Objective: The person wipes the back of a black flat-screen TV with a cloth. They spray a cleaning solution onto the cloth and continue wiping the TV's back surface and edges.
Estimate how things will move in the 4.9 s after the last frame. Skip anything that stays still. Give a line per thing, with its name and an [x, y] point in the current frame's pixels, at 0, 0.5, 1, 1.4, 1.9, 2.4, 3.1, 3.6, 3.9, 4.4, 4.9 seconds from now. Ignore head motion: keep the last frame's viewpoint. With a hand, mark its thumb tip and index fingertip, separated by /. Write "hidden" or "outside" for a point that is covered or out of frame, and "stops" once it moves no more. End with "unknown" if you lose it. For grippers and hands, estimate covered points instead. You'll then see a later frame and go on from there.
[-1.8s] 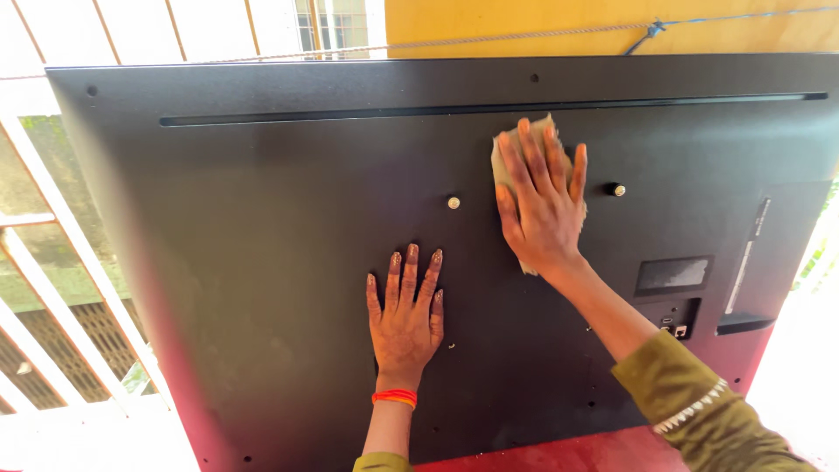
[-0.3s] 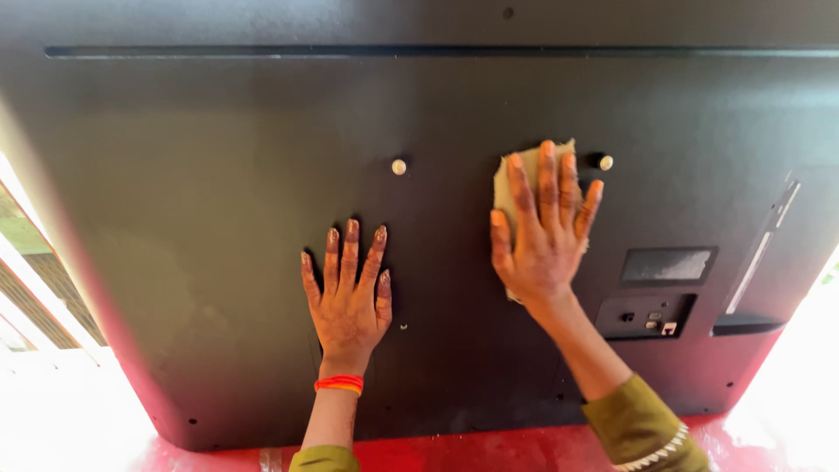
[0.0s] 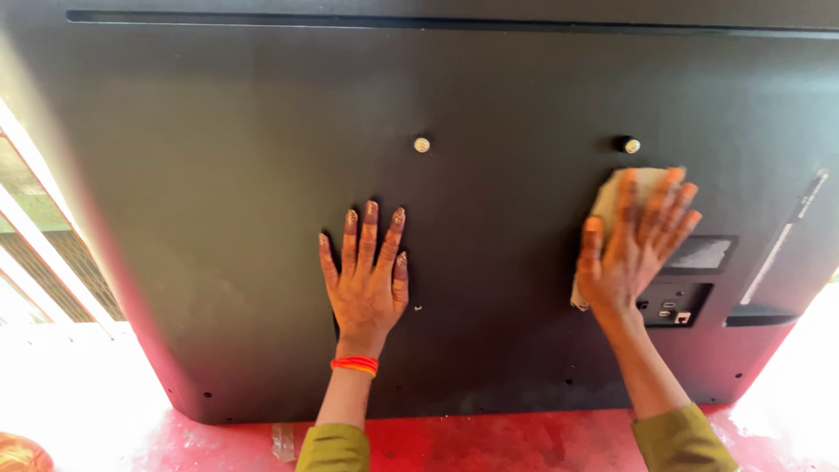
beige cloth: [621, 229] [451, 239] [573, 221] [399, 210] [366, 264] [521, 193] [514, 315] [517, 284] [494, 307] [606, 255] [510, 301]
left hand: [399, 248]/[398, 210] [395, 254]/[395, 214] [377, 272]/[377, 228] [308, 271]/[287, 220] [295, 300]/[272, 250] [379, 286]/[367, 244] [431, 286]/[426, 253] [428, 291]/[424, 256] stops
right hand: [594, 216]/[630, 172] [411, 256]/[421, 211] [563, 205]/[605, 170] [360, 220]/[354, 173] [344, 310]/[299, 284] [474, 221]/[478, 180] [489, 331]/[477, 301] [492, 310]/[488, 274] [467, 325]/[452, 298] [578, 246]/[628, 211] [477, 319]/[479, 281]

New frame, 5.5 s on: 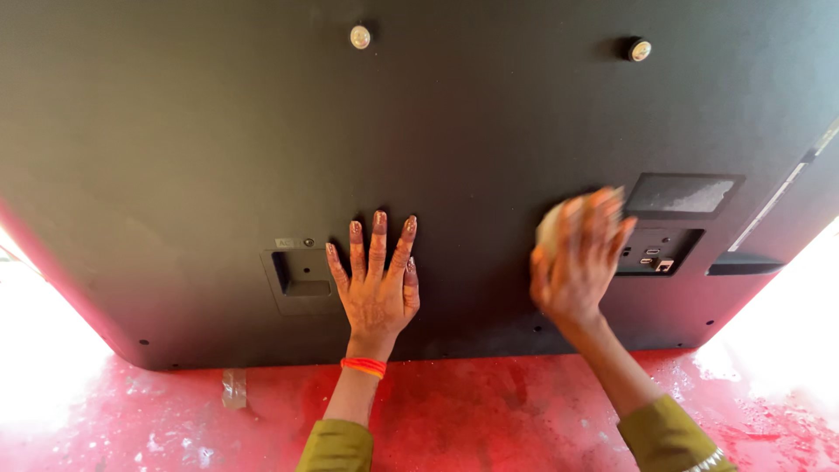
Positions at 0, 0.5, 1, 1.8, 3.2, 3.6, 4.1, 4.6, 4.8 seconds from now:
beige cloth: [574, 239] [563, 208] [463, 301] [430, 303] [544, 301] [454, 310] [492, 288] [486, 261] [428, 268]
left hand: [405, 254]/[410, 218] [408, 260]/[414, 226] [398, 275]/[413, 240] [363, 285]/[358, 244] [389, 275]/[381, 242] [385, 280]/[381, 244] [387, 280]/[384, 246] [385, 278]/[382, 245] [382, 278]/[375, 243]
right hand: [538, 246]/[569, 203] [519, 229]/[533, 181] [441, 320]/[421, 293] [403, 345]/[368, 319] [517, 313]/[517, 284] [426, 321]/[410, 294] [465, 298]/[471, 263] [460, 272]/[477, 227] [397, 280]/[390, 244]

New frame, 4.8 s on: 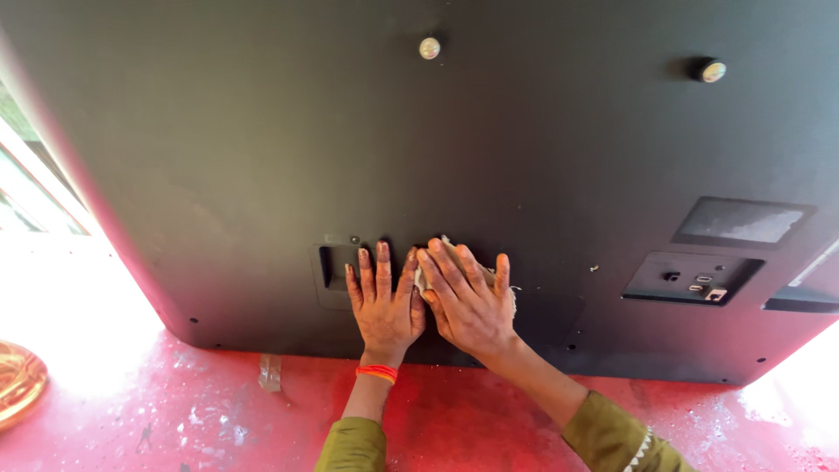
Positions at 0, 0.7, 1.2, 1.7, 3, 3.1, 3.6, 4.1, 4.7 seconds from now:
beige cloth: [461, 278] [605, 246] [638, 208] [775, 200] outside outside outside outside outside
left hand: [416, 285]/[412, 250] [518, 225]/[523, 176] [565, 197]/[590, 145] [564, 196]/[588, 144] [384, 39]/outside [387, 39]/outside [371, 46]/outside [366, 35]/outside [386, 33]/outside
right hand: [431, 287]/[427, 252] [583, 241]/[626, 198] [618, 197]/[666, 144] [780, 173]/outside outside outside outside outside outside

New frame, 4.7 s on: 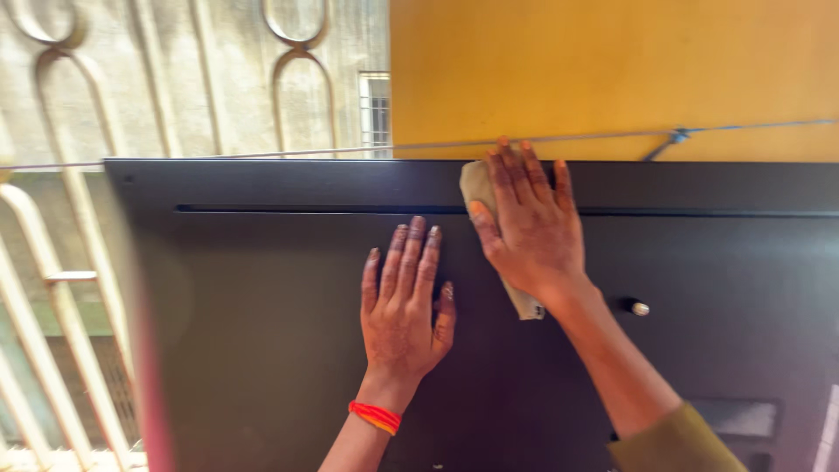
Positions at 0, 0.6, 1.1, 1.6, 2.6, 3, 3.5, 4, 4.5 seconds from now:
beige cloth: [509, 229] [438, 219] [361, 226] [378, 231] [623, 261] [704, 260] [584, 262] [412, 261] [327, 268]
left hand: [443, 284]/[432, 228] [337, 218]/[321, 169] [324, 224]/[309, 175] [324, 224]/[309, 174] [310, 229]/[306, 179] [318, 231]/[314, 181] [316, 231]/[309, 179] [288, 230]/[270, 187] [247, 255]/[264, 210]
right hand: [480, 207]/[498, 151] [409, 211]/[417, 155] [329, 220]/[315, 173] [348, 239]/[330, 205] [606, 235]/[567, 206] [694, 233]/[653, 206] [563, 237]/[534, 203] [375, 252]/[346, 220] [280, 239]/[271, 202]

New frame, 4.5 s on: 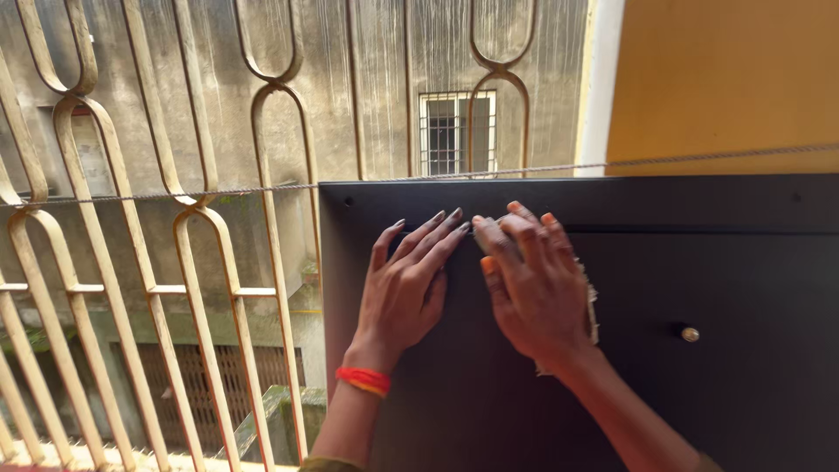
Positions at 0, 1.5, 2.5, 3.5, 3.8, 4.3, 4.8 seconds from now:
beige cloth: [544, 288] [446, 372] [604, 394] outside [767, 248] [789, 326] [789, 386]
left hand: [440, 272]/[460, 226] [352, 326]/[349, 271] [436, 337]/[414, 290] [675, 268]/[673, 212] [674, 269]/[670, 213] [669, 349]/[674, 292] [554, 386]/[549, 338]
right hand: [484, 257]/[479, 218] [408, 409]/[375, 370] [565, 427]/[538, 375] [801, 232]/[823, 171] [725, 250]/[730, 189] [734, 344]/[725, 288] [745, 375]/[749, 326]

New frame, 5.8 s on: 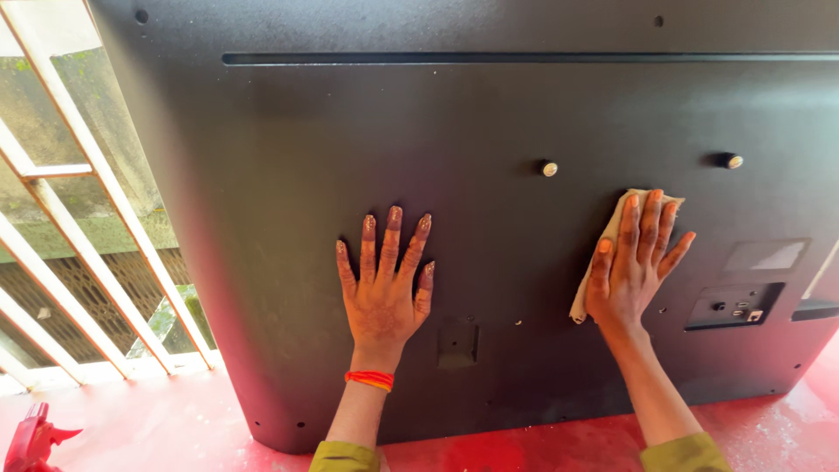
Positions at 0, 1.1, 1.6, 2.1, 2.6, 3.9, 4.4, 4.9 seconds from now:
beige cloth: [627, 249] [439, 267] [433, 177] [391, 289] [388, 228] [398, 236] [384, 298] [442, 226]
left hand: [426, 260]/[424, 218] [390, 269]/[382, 222] [339, 273]/[327, 226] [322, 277]/[313, 231] [319, 277]/[312, 234] [322, 281]/[312, 238] stops
right hand: [605, 238]/[633, 195] [417, 280]/[406, 241] [406, 188]/[390, 135] [379, 307]/[338, 281] [368, 256]/[339, 208] [379, 250]/[352, 210] [369, 317]/[341, 282] [417, 224]/[422, 176]

